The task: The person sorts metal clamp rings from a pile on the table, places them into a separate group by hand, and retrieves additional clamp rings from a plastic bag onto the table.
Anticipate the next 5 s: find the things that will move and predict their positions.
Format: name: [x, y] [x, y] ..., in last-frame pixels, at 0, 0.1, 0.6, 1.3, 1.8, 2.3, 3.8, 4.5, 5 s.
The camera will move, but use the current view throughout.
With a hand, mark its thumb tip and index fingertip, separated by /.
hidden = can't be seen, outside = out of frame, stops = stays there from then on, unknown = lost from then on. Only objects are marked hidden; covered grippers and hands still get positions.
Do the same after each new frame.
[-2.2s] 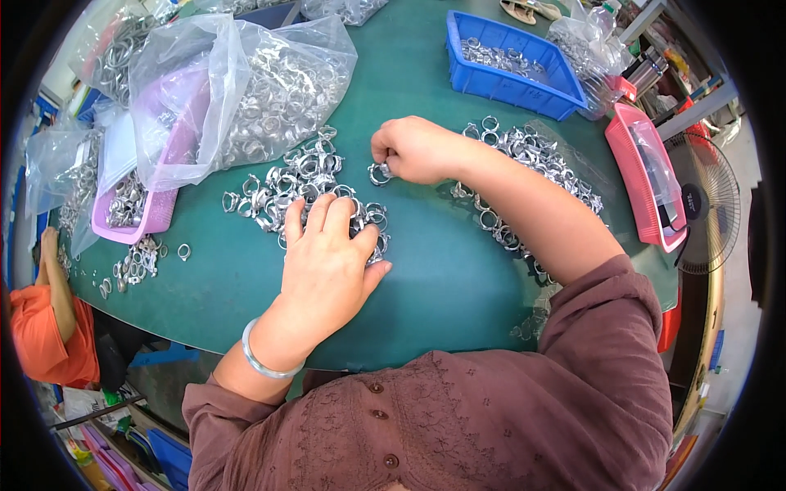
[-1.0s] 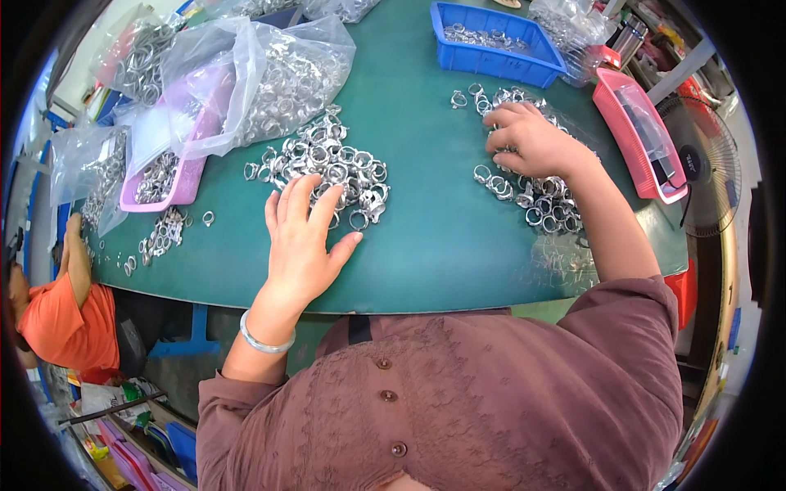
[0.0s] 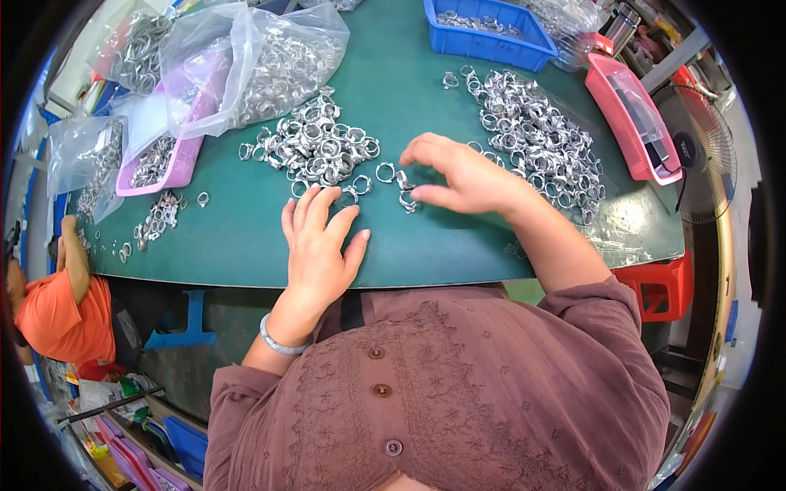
small bunch of silver clamp rings: [407, 193] [408, 195] [452, 186] hidden hidden hidden hidden hidden hidden
silver clamp ring: [362, 184] [362, 184] [362, 184] [362, 184] [362, 184] [350, 198] hidden hidden hidden
silver clamp ring: [349, 195] [349, 195] [349, 195] [349, 195] [349, 195] [320, 210] [346, 214] stops
left hand: [361, 235]/[354, 212] [358, 235]/[353, 214] [353, 235]/[351, 220] [355, 236]/[351, 221] [334, 233]/[330, 216] [321, 225]/[302, 193] [346, 224]/[344, 195] [351, 218]/[348, 191] [352, 220]/[349, 193]
right hand: [421, 194]/[409, 171] [410, 211]/[401, 183] [457, 194]/[445, 179] [461, 190]/[453, 175] [445, 193]/[440, 180] [379, 222]/[367, 203] [431, 178]/[427, 163] [450, 157]/[449, 152] [451, 155]/[450, 152]

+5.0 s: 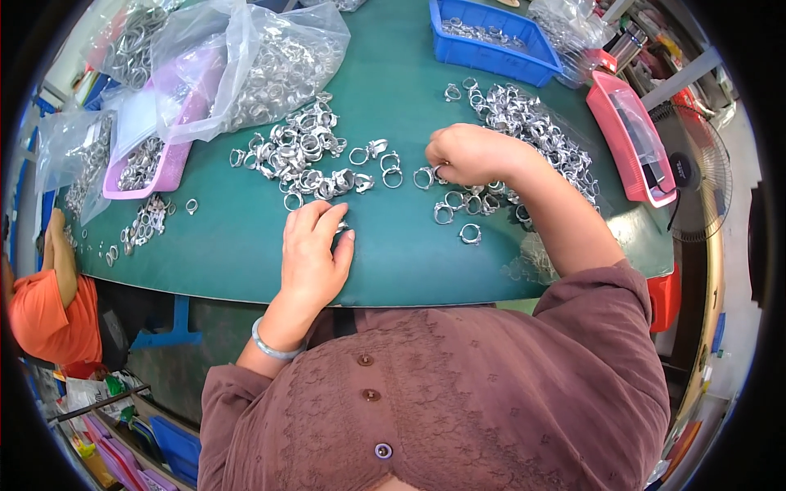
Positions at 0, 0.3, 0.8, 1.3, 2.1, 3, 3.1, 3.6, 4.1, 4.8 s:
silver clamp ring: [343, 227] [345, 226] [344, 226] [345, 226] hidden [333, 228] [333, 227] [353, 226] [384, 237] [399, 241]
small bunch of silver clamp rings: [373, 153] [373, 153] [373, 153] [377, 152] [432, 171] [429, 169] hidden hidden hidden hidden
small bunch of silver clamp rings: hidden hidden [348, 183] [348, 183] [348, 183] [348, 183] [348, 183] [374, 183] [409, 187] hidden
left hand: [346, 234]/[344, 207] [345, 235]/[343, 208] [346, 236]/[344, 210] [348, 236]/[345, 211] [349, 233]/[343, 210] [345, 231]/[338, 207] [345, 231]/[335, 210] [357, 234]/[354, 223] [383, 243]/[385, 223] [349, 239]/[343, 216]
right hand: [449, 170]/[448, 167] [457, 172]/[456, 166] [429, 199]/[415, 183] [386, 165]/[380, 141] [440, 172]/[425, 155] [445, 180]/[429, 160] [404, 186]/[391, 158] [394, 192]/[383, 177] [417, 195]/[405, 177] [392, 208]/[385, 193]

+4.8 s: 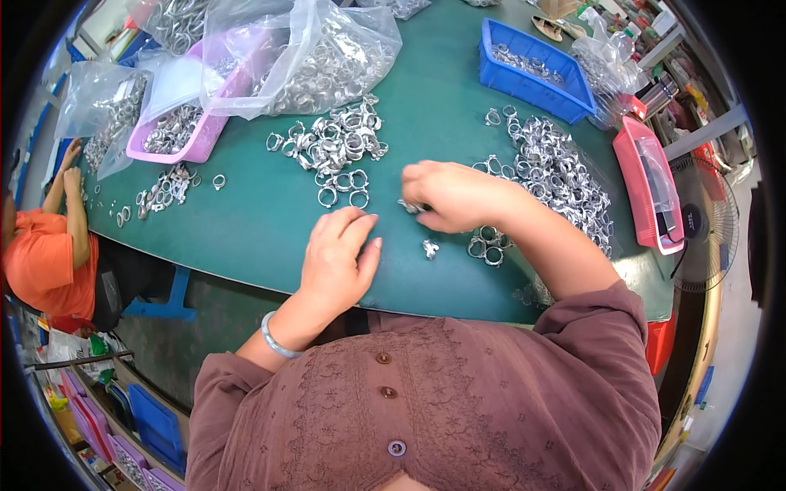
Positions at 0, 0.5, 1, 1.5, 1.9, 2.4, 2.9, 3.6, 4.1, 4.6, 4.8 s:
silver clamp ring: [359, 199] [368, 202] [415, 230] hidden hidden hidden hidden hidden hidden hidden hidden
silver clamp ring: [327, 195] [327, 195] [338, 196] [427, 218] stops
silver clamp ring: hidden hidden hidden [377, 147] [399, 161] [415, 175] [446, 193] stops
silver clamp ring: hidden hidden hidden hidden hidden hidden [373, 142] [417, 156] hidden hidden hidden
left hand: [375, 241]/[373, 218] [353, 239]/[351, 218] [348, 230]/[341, 201] [411, 252]/[421, 218] [378, 233]/[380, 200] [380, 233]/[380, 201] [364, 201]/[367, 163] [367, 200]/[366, 179] [368, 203]/[366, 186] unknown
right hand: [421, 218]/[416, 203] [373, 209]/[376, 190] [375, 208]/[366, 192] [379, 165]/[379, 146] [413, 172]/[406, 161] [415, 193]/[405, 174] [384, 150]/[373, 134] [432, 166]/[416, 151] [417, 160]/[415, 141] [429, 148]/[429, 135] [377, 135]/[377, 115]

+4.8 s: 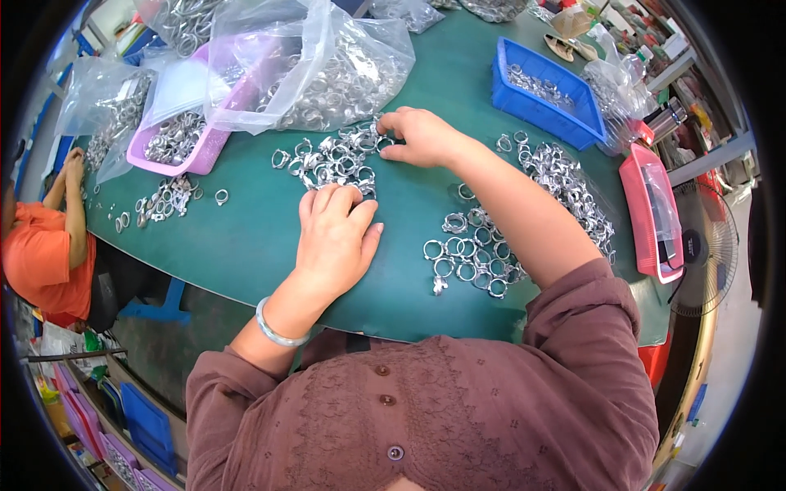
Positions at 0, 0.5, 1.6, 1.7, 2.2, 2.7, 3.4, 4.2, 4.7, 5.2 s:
silver clamp ring: [384, 145] [435, 164] hidden hidden hidden hidden hidden hidden hidden hidden
small bunch of silver clamp rings: hidden hidden [371, 144] [382, 148] [428, 157] hidden hidden hidden hidden hidden
silver clamp ring: hidden hidden hidden hidden hidden hidden hidden hidden [352, 187] [421, 206]
left hand: [374, 228]/[373, 206] [370, 228]/[369, 206] [369, 226]/[369, 209] [367, 226]/[367, 209] [368, 225]/[367, 213] [365, 231]/[364, 216] [363, 238]/[360, 217] [350, 227]/[343, 194] [351, 231]/[346, 204] unknown
right hand: [382, 156]/[383, 134] [445, 190]/[447, 164] [380, 153]/[374, 142] [396, 152]/[392, 146] [446, 161]/[441, 150] [449, 190]/[445, 178] [400, 197]/[394, 187] [388, 203]/[384, 182] [366, 197]/[347, 180] [433, 212]/[428, 200]

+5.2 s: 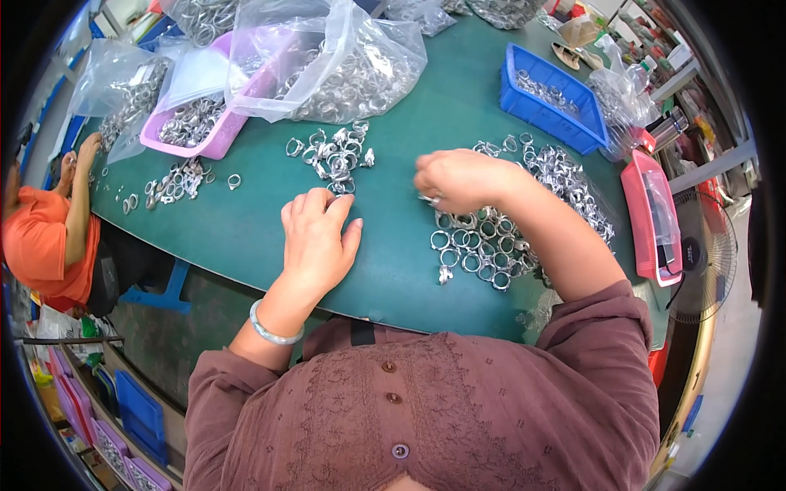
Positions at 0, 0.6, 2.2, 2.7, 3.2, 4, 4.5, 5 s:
silver clamp ring: hidden hidden hidden [352, 162] [377, 157] hidden hidden hidden
silver clamp ring: hidden hidden hidden hidden hidden [385, 169] [433, 202] [434, 201]
small bunch of silver clamp rings: hidden hidden hidden hidden hidden hidden [343, 161] [365, 171]
right hand: [442, 206]/[438, 195] [371, 164]/[360, 143] [372, 148]/[360, 134] [418, 172]/[420, 158] [380, 156]/[371, 148] [395, 167]/[384, 155] [420, 195]/[415, 179] [383, 184]/[361, 171]

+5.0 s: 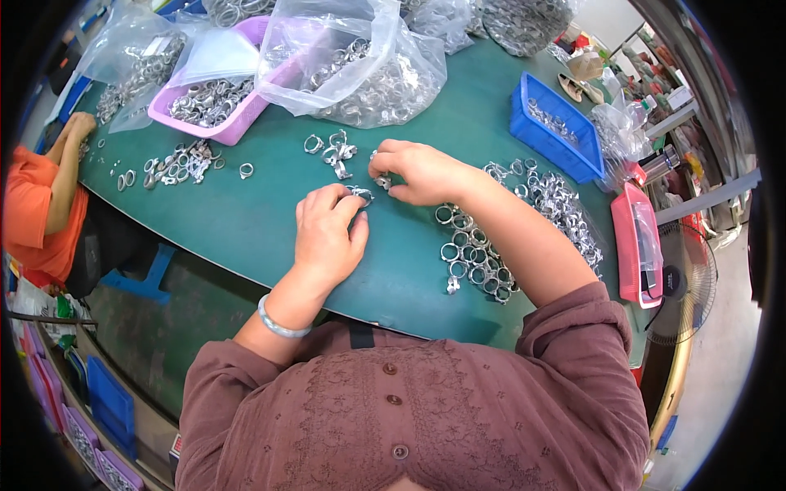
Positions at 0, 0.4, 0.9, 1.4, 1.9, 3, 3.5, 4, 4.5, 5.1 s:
small bunch of silver clamp rings: [382, 178] [394, 175] [421, 202] hidden hidden hidden hidden hidden hidden hidden
silver clamp ring: [360, 195] [361, 200] [358, 200] [350, 195] [350, 198] [390, 233] stops
silver clamp ring: hidden hidden hidden [366, 191] [408, 224] [408, 224] [408, 224] [408, 224] hidden hidden
silver clamp ring: hidden hidden hidden hidden [340, 169] [357, 161] [396, 191] [399, 203] hidden hidden
pair of silver clamp rings: hidden hidden hidden hidden hidden [337, 149] [337, 149] [386, 189] hidden hidden
silver clamp ring: [313, 144] [313, 144] [313, 144] [313, 144] [313, 144] [313, 144] [313, 144] [313, 144] [308, 146] [366, 159]
left hand: [359, 217]/[362, 203] [356, 216]/[360, 202] [347, 213]/[347, 190] [346, 215]/[346, 196] [345, 214]/[345, 191] [375, 230]/[376, 213] [371, 228]/[372, 213] [370, 226]/[371, 213] [370, 224]/[372, 210] [318, 73]/[324, 70]
right hand: [396, 192]/[376, 177] [418, 188]/[399, 182] [422, 217]/[412, 201] [372, 196]/[369, 170] [394, 199]/[375, 182] [368, 166]/[358, 155] [396, 196]/[382, 180] [388, 181]/[375, 176] [322, 158]/[305, 145] [367, 169]/[364, 160]

